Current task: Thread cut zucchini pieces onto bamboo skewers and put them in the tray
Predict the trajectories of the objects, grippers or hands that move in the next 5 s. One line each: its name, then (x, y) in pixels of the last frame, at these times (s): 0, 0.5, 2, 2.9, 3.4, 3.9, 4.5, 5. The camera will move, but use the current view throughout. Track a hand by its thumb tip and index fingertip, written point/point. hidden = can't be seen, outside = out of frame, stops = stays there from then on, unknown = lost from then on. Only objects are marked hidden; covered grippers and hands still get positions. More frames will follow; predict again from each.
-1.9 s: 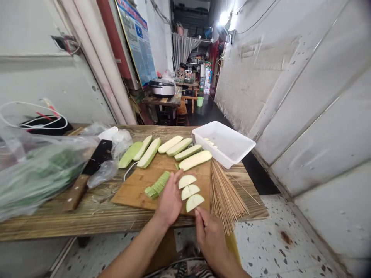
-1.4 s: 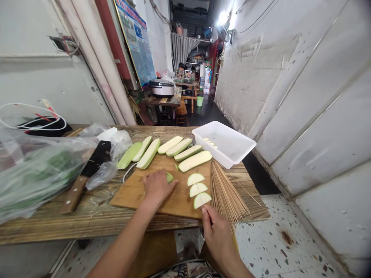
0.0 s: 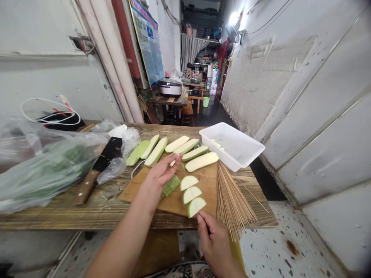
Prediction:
bamboo skewer with zucchini slices: (192, 195) (202, 193) (190, 205) stops
half-moon zucchini slice: (173, 163) hidden (177, 174) (179, 174) (182, 177) (183, 176) stops
left hand: (175, 159)/(176, 153) (152, 159)/(153, 154) (176, 171)/(181, 167) (179, 171)/(184, 168) (183, 173)/(187, 170) (182, 171)/(188, 167) (181, 170)/(187, 167) (183, 173)/(188, 170)
right hand: (201, 219)/(195, 225) (208, 217)/(202, 221) (201, 228)/(193, 233) (201, 229)/(194, 234) (200, 225)/(197, 238) (201, 224)/(195, 236) (202, 228)/(195, 236) (202, 228)/(195, 237)

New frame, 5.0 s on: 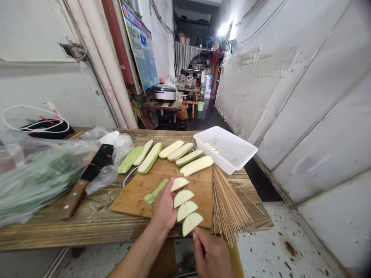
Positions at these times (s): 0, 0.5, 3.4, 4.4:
bamboo skewer with zucchini slices: (187, 210) (188, 209) (215, 146) (215, 146)
left hand: (177, 178)/(183, 175) (179, 179)/(185, 176) (160, 189)/(159, 183) (172, 188)/(166, 181)
right hand: (197, 235)/(190, 245) (198, 234)/(191, 244) (241, 192)/(242, 195) (252, 201)/(250, 202)

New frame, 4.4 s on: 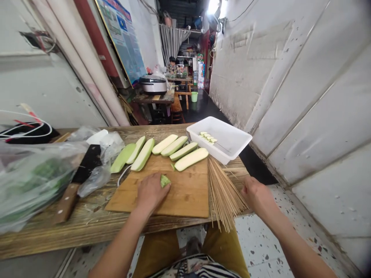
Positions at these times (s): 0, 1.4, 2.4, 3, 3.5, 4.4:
bamboo skewer: (239, 184) (168, 200) (171, 198) (175, 199) (177, 199) (177, 196)
half-moon zucchini slice: (165, 180) (152, 175) (158, 176) (166, 179) (172, 178) (174, 178)
left hand: (168, 182)/(162, 176) (148, 170)/(158, 165) (155, 171)/(165, 166) (163, 173)/(171, 169) (170, 174)/(177, 170) (172, 174)/(179, 172)
right hand: (247, 188)/(246, 189) (181, 221)/(172, 210) (184, 220)/(175, 210) (183, 214)/(175, 205) (183, 211)/(174, 207) (181, 204)/(173, 206)

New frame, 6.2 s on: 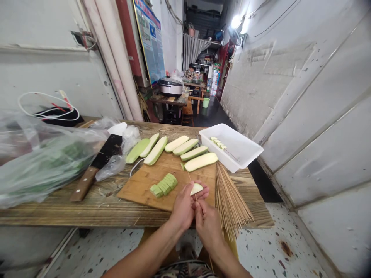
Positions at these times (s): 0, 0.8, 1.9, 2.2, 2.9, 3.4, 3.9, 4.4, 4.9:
bamboo skewer: (194, 194) (196, 191) (196, 189) (198, 190) (181, 196) (183, 194) (184, 194) stops
half-moon zucchini slice: (197, 188) (198, 198) (199, 199) (200, 199) (186, 208) (187, 205) (189, 205) stops
left hand: (196, 183)/(200, 184) (178, 180)/(173, 173) (178, 179)/(177, 169) (184, 176)/(180, 164) (170, 166)/(179, 165) (171, 166)/(180, 165) (175, 167)/(182, 166) (181, 170)/(187, 168) (179, 168)/(186, 167)
right hand: (198, 202)/(192, 208) (202, 204)/(195, 211) (203, 206)/(196, 213) (204, 206)/(197, 212) (189, 216)/(182, 223) (190, 213)/(183, 220) (192, 213)/(183, 220) stops

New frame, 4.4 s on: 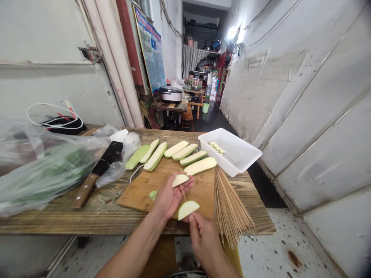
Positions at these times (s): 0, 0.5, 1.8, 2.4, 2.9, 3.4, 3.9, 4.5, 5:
bamboo skewer: (185, 199) (185, 199) (187, 201) (192, 198) (194, 196) (190, 193) (192, 195) (188, 199) (190, 201)
half-moon zucchini slice: (188, 209) (188, 209) (190, 209) (194, 203) (196, 203) (191, 200) (196, 198) (192, 208) (193, 208)
half-moon zucchini slice: (180, 180) (180, 181) (185, 184) (192, 192) (193, 192) (189, 188) (189, 187) (187, 190) (189, 192)
left hand: (179, 175)/(185, 173) (177, 173)/(184, 172) (183, 177)/(188, 178) (189, 184)/(195, 184) (174, 176)/(173, 171) (194, 188)/(199, 186) (197, 189)/(201, 186) (185, 180)/(194, 181) (188, 184)/(194, 186)
right hand: (192, 216)/(182, 224) (191, 216)/(183, 224) (193, 217)/(186, 227) (195, 211)/(189, 220) (199, 211)/(193, 217) (193, 209)/(188, 220) (195, 214)/(189, 223) (193, 216)/(187, 227) (195, 216)/(189, 227)

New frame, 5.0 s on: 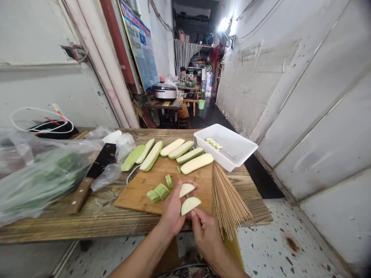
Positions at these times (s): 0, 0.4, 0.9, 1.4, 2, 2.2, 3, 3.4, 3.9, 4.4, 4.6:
bamboo skewer: (188, 198) (197, 190) (197, 191) (194, 192) (193, 194) (193, 194) (179, 198) stops
half-moon zucchini slice: (191, 205) (200, 199) (199, 200) (197, 201) (195, 203) (196, 203) (185, 213) stops
half-moon zucchini slice: (187, 189) (197, 188) (196, 188) (194, 190) (192, 192) (192, 192) (181, 200) stops
half-moon zucchini slice: hidden hidden hidden (171, 176) (173, 177) (173, 176) (161, 172) (166, 172) (160, 170) (163, 173) (166, 172)
left hand: (185, 182)/(191, 183) (183, 184)/(177, 170) (171, 185)/(172, 173) (175, 180)/(171, 169) (179, 183)/(171, 176) (179, 180)/(173, 171) (165, 169)/(166, 164) (170, 172)/(167, 162) (165, 168)/(167, 164) (167, 171)/(166, 164) (168, 170)/(168, 161)
right hand: (193, 212)/(188, 223) (202, 207)/(196, 214) (202, 207)/(197, 216) (199, 209)/(196, 219) (198, 211)/(194, 220) (199, 211)/(196, 221) (188, 221)/(184, 231) stops

